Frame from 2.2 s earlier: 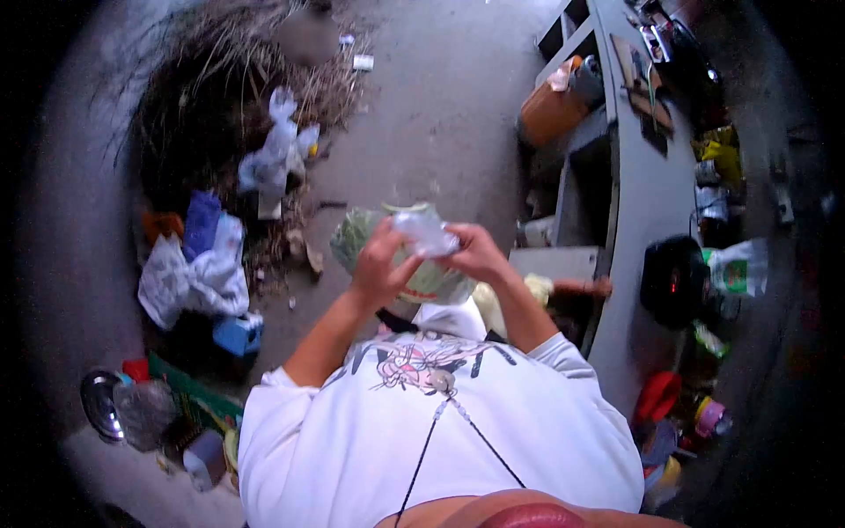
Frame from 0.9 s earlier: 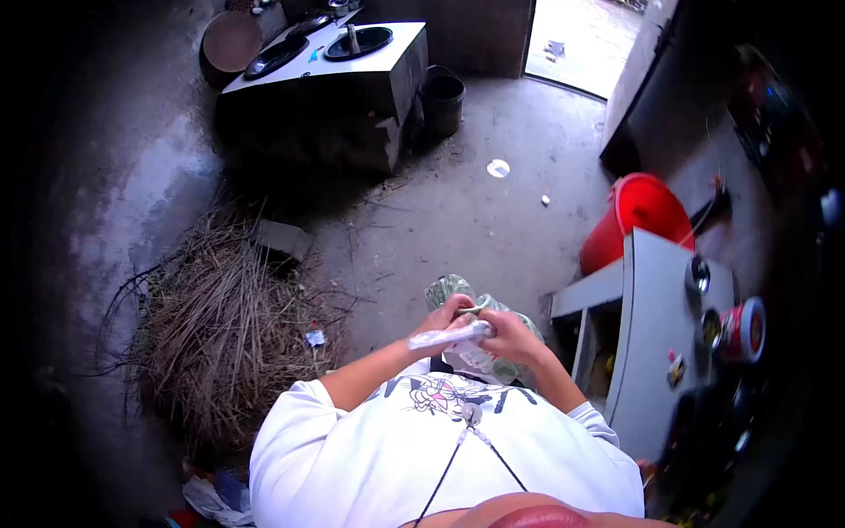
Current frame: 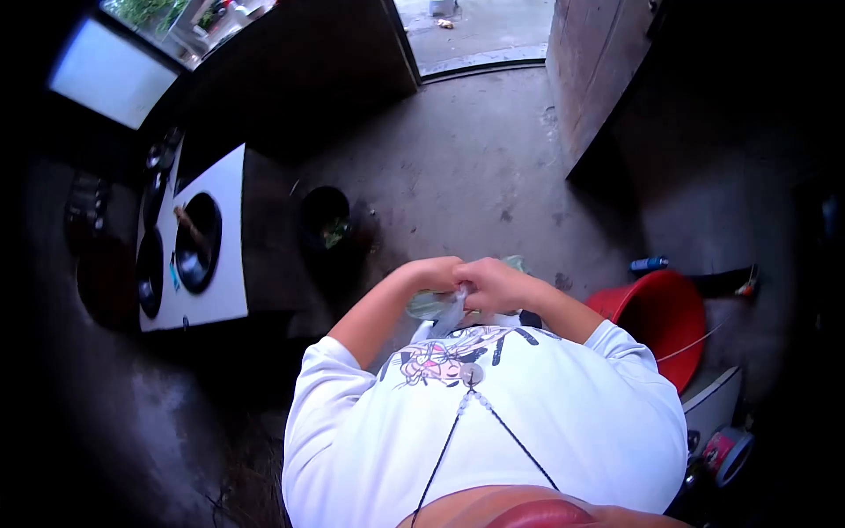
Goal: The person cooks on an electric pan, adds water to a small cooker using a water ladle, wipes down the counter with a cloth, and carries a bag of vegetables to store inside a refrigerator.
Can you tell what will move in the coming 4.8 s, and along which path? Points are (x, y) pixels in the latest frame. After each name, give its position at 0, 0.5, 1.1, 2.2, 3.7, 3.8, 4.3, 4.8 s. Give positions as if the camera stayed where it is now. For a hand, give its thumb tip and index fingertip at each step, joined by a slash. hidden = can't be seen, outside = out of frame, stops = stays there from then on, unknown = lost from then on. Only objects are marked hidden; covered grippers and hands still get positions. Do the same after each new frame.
plastic bag of long green beans: (456, 301) (471, 16) outside outside outside outside outside outside
left hand: (458, 291)/(467, 285) (468, 18)/(476, 22) outside outside outside outside outside outside
right hand: (468, 302)/(463, 289) (481, 11)/(478, 9) outside outside outside outside outside outside

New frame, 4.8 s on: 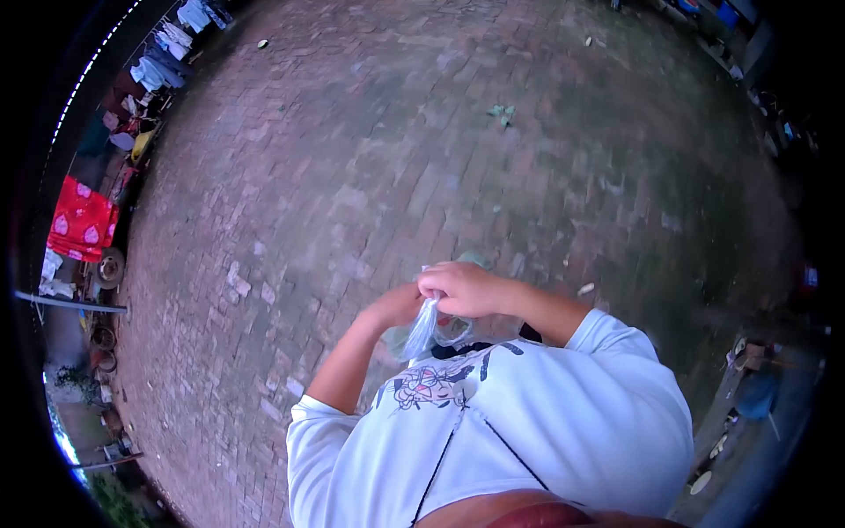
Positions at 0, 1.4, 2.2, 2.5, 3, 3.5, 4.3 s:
plastic bag of long green beans: (433, 327) outside outside outside outside outside outside
left hand: (433, 294)/(433, 291) outside outside outside outside outside outside
right hand: (442, 296)/(437, 289) outside outside outside outside outside outside

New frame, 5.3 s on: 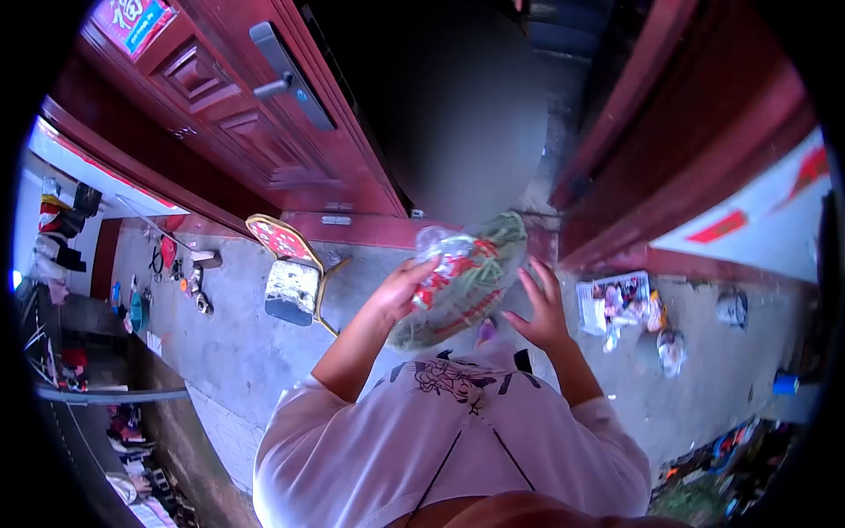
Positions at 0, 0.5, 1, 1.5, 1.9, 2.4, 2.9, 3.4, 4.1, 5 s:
plastic bag of long green beans: (462, 281) (446, 56) (417, 10) (338, 0) (299, 2) (264, 27) (225, 39) (198, 57) (182, 69) (183, 71)
upper refrigerator door: hidden hidden hidden hidden hidden hidden (197, 20) (197, 20) (197, 20) (158, 59)
left hand: (428, 255)/(440, 260) (464, 34)/(470, 43) outside outside (291, 3)/(290, 7) (253, 31)/(253, 34) (219, 43)/(220, 44) (192, 58)/(194, 59) (179, 70)/(181, 70) (178, 73)/(180, 74)
right hand: (509, 311)/(517, 277) (469, 52)/(462, 29) (442, 13)/(443, 12) outside outside (259, 24)/(256, 26) (216, 12)/(214, 11) (217, 36)/(215, 40) (170, 67)/(168, 69) (175, 71)/(173, 72)

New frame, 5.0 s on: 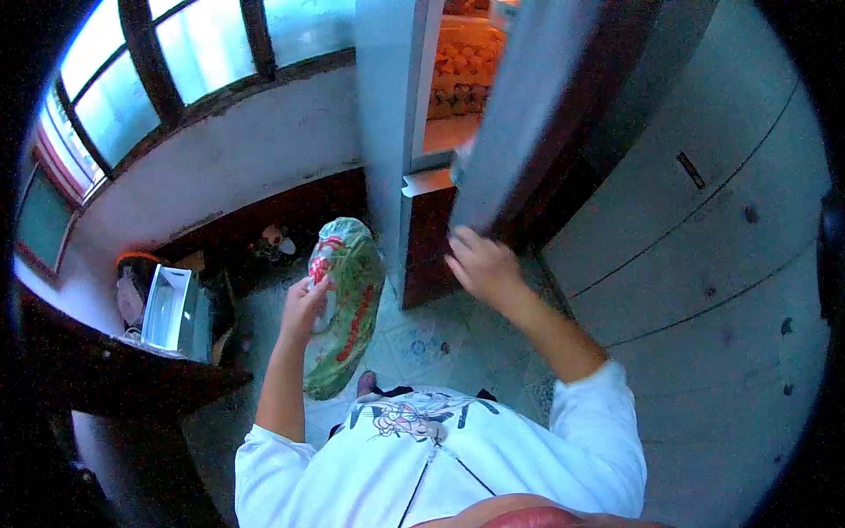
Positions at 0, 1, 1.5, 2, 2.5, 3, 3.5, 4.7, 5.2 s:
plastic bag of long green beans: (343, 304) (372, 294) (374, 260) (404, 201) (395, 166) (382, 135) (392, 132) (362, 132) (345, 131)
upper refrigerator door: (541, 106) (665, 318) stops
left hand: (325, 274)/(330, 282) (337, 269)/(354, 271) (326, 217)/(344, 219) (392, 182)/(402, 187) (379, 122)/(381, 126) (367, 112)/(355, 101) (396, 157)/(361, 110) (359, 148)/(345, 106) (380, 334)/(388, 320)
right hand: (459, 256)/(465, 239) (414, 358)/(431, 339) (405, 310)/(398, 291) (446, 223)/(435, 204) (442, 140)/(424, 133) (428, 91)/(421, 86) (429, 104)/(447, 103) (381, 145)/(395, 130) (492, 403)/(499, 398)

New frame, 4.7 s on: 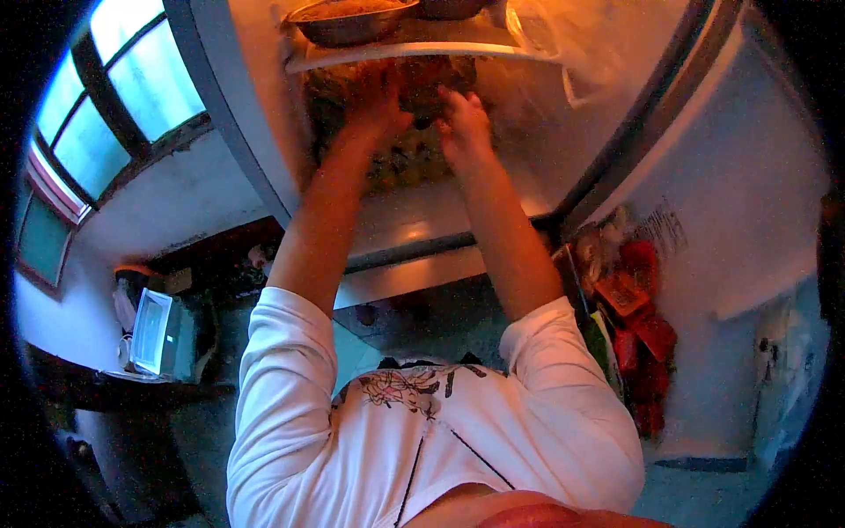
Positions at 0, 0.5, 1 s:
plastic bag of long green beans: (403, 92) (384, 91) (384, 91)
upper refrigerator door: (726, 251) (726, 251) (714, 298)
left hand: (405, 104)/(395, 58) (441, 313)/(449, 295) (405, 399)/(411, 388)
right hand: (447, 88)/(454, 81) (593, 366)/(593, 363) (593, 434)/(617, 429)

